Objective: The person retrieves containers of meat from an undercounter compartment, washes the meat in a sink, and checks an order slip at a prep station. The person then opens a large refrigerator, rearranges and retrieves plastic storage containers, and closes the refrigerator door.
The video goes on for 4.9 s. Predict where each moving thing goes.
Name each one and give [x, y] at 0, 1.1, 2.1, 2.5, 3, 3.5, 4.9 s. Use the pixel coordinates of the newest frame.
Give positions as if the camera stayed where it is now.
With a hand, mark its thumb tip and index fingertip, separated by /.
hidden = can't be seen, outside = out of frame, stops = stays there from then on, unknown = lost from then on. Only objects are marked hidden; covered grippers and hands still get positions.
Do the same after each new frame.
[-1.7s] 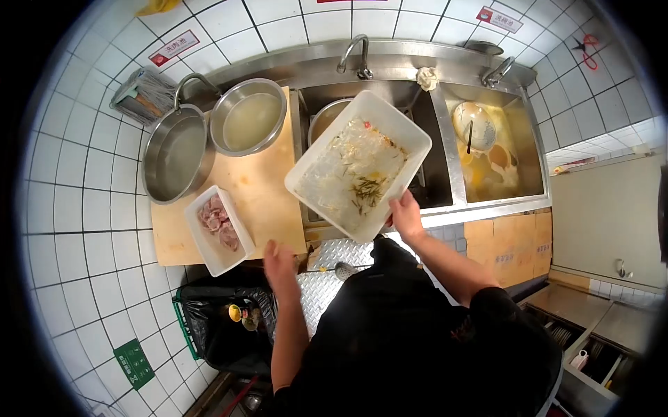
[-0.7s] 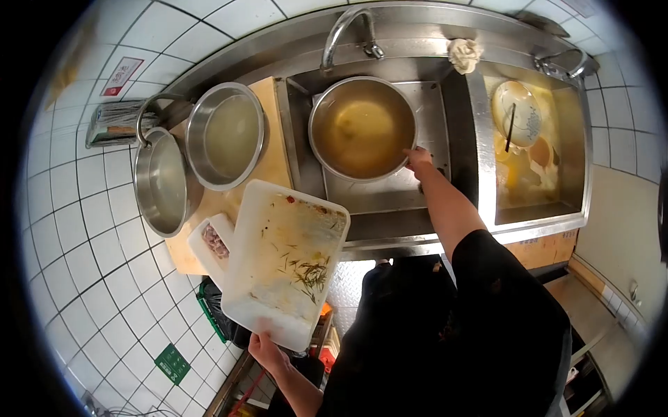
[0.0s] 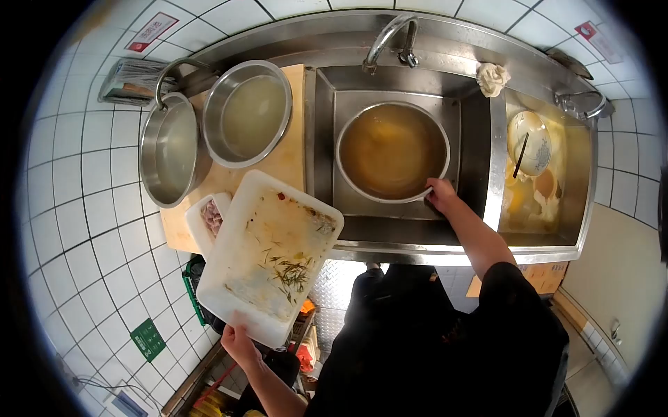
large white plastic tub: [271, 259] [319, 233] [357, 150] [351, 151] [352, 155] [358, 164] [384, 155]
large steel basin: [392, 152] [463, 198] [449, 177] [429, 151] [404, 150] [404, 185] [574, 212]
left hand: [240, 323]/[243, 317] [300, 261]/[294, 264] [351, 173]/[349, 177] [351, 171]/[350, 174] [352, 175]/[350, 177] [358, 180]/[356, 183] [365, 178]/[365, 179]
right hand: [426, 183]/[426, 179] [519, 234]/[519, 227] [518, 187]/[511, 177] [496, 148]/[488, 130] [474, 158]/[471, 106] [480, 218]/[471, 187] [577, 252]/[596, 236]

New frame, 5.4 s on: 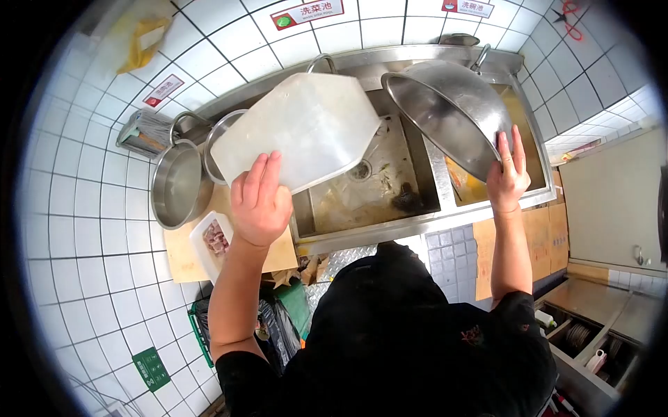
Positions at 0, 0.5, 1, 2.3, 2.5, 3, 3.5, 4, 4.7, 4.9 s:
large white plastic tub: [300, 131] [300, 138] [273, 124] [273, 411] [270, 399] [261, 364] [250, 288] [237, 222] stops
large steel basin: [451, 117] [455, 131] [433, 133] [181, 262] [175, 267] stops
small white tub of raw meat: [214, 242] [214, 242] [214, 242] [214, 242] [214, 242] [236, 247] [332, 213] [364, 208] [299, 384] [318, 415]
left hand: [272, 182]/[272, 199] [258, 236]/[255, 254] [194, 243]/[192, 247] outside outside [283, 412]/[278, 409] [266, 345]/[265, 341] [341, 324]/[343, 325] [480, 351]/[486, 350] [497, 358]/[504, 352]
right hand: [506, 154]/[501, 131] [518, 179]/[512, 162] [509, 151]/[511, 126] [181, 269]/[186, 257] [191, 254]/[190, 234] [249, 243]/[255, 243] [357, 206]/[360, 207] [392, 196]/[394, 197] [296, 379]/[296, 379] [314, 413]/[314, 413]

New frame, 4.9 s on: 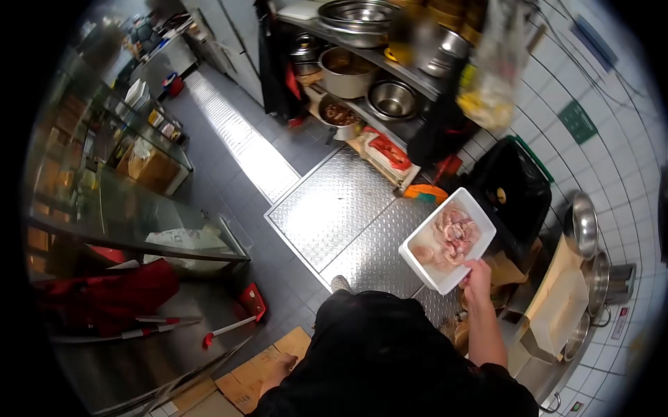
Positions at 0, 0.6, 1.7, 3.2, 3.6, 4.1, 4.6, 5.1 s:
small white tub of raw meat: [448, 240] [275, 140] [182, 72] [171, 29] [187, 13] [210, 6] [216, 4] [216, 4]
left hand: [294, 356]/[289, 360] [231, 251]/[228, 256] [162, 108]/[162, 112] [165, 37]/[167, 37] [181, 19]/[184, 20] [205, 9]/[208, 9] [209, 6]/[210, 7] outside
right hand: [466, 263]/[466, 262] [293, 147]/[293, 147] [190, 68]/[189, 69] [183, 36]/[186, 36] [191, 23]/[194, 21] [182, 39]/[183, 39] [181, 34]/[182, 36] outside

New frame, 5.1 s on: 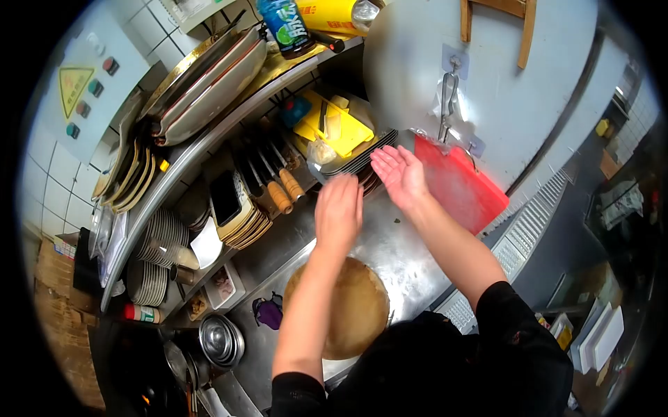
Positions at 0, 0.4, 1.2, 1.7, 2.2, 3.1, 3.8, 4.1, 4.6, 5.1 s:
grey rectangular serving plate: [360, 166] [360, 166] [348, 155] [448, 271] [360, 357] outside stops
grey plate holding yellow slicer: [339, 130] [340, 127] [313, 89] [342, 131] [334, 133] stops
small steel bowl: hidden hidden hidden hidden hidden [100, 227] [100, 227] [98, 234] [77, 251] [99, 172]
left hand: [358, 193]/[354, 184] [359, 154]/[355, 157] [320, 84]/[303, 98] [367, 204]/[343, 191] [330, 390]/[334, 378] outside outside outside outside [298, 414]/[290, 412]
right hand: [400, 149]/[384, 149] [398, 140]/[383, 144] [407, 156]/[399, 160] [534, 280]/[515, 268] [386, 402]/[357, 401] [344, 406]/[319, 395] [110, 274]/[102, 271] [95, 247]/[92, 244] [69, 265]/[67, 259] [83, 173]/[74, 163]

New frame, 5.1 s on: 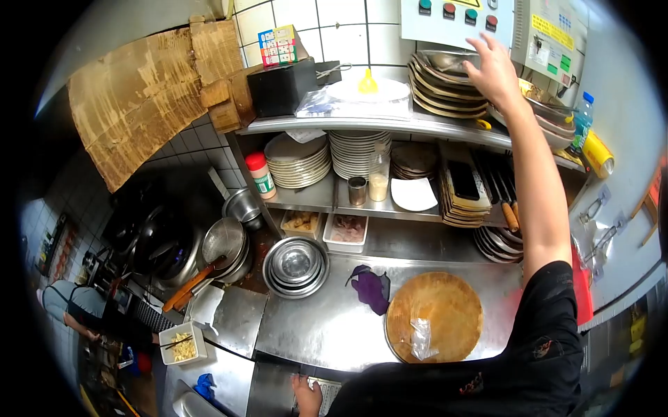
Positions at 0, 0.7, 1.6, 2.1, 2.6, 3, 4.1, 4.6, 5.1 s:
clear plastic bag of paper sheets: [354, 103] [349, 103] [358, 113] [358, 113] [348, 132] [351, 128] [361, 128] stops
left hand: [315, 384]/[306, 377] [318, 392]/[309, 385] [325, 357]/[318, 349] [324, 341]/[319, 330] [335, 154]/[341, 125] [345, 159]/[347, 150] [350, 116]/[350, 116] [349, 112]/[350, 111] [354, 110]/[353, 108]
right hand: [470, 54]/[470, 39] [372, 87]/[375, 68] [425, 50]/[433, 38] [410, 95]/[406, 79] [367, 129]/[374, 111] [368, 99]/[377, 99] [399, 88]/[404, 73] [419, 107]/[422, 89] [423, 113]/[426, 94]

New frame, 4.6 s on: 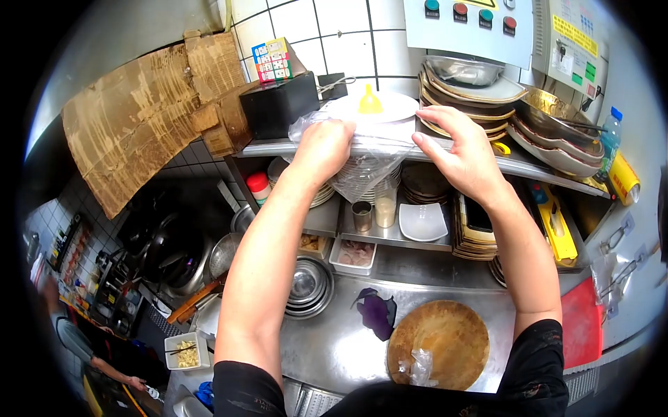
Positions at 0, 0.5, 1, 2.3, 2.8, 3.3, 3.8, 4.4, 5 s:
clear plastic bag of paper sheets: [363, 151] [364, 152] [365, 151] [364, 152] [367, 151] [368, 147] [353, 139] [350, 127] [346, 121]
white paper sheet with blue print: hidden hidden hidden hidden hidden [383, 137] [303, 249] [271, 340] [291, 377]
left hand: [344, 139]/[346, 137] [350, 136]/[349, 133] [351, 139]/[349, 132] [350, 134]/[347, 132] [354, 136]/[354, 137] [350, 143]/[353, 137] [258, 298]/[226, 286] [253, 378]/[255, 380] [270, 390]/[270, 391]
right hand: [419, 138]/[425, 113] [425, 145]/[429, 119] [423, 149]/[428, 122] [428, 153]/[433, 128] [429, 159]/[434, 134] [435, 166]/[440, 146] [384, 207]/[371, 187] [381, 112]/[371, 107] [392, 91]/[389, 93]

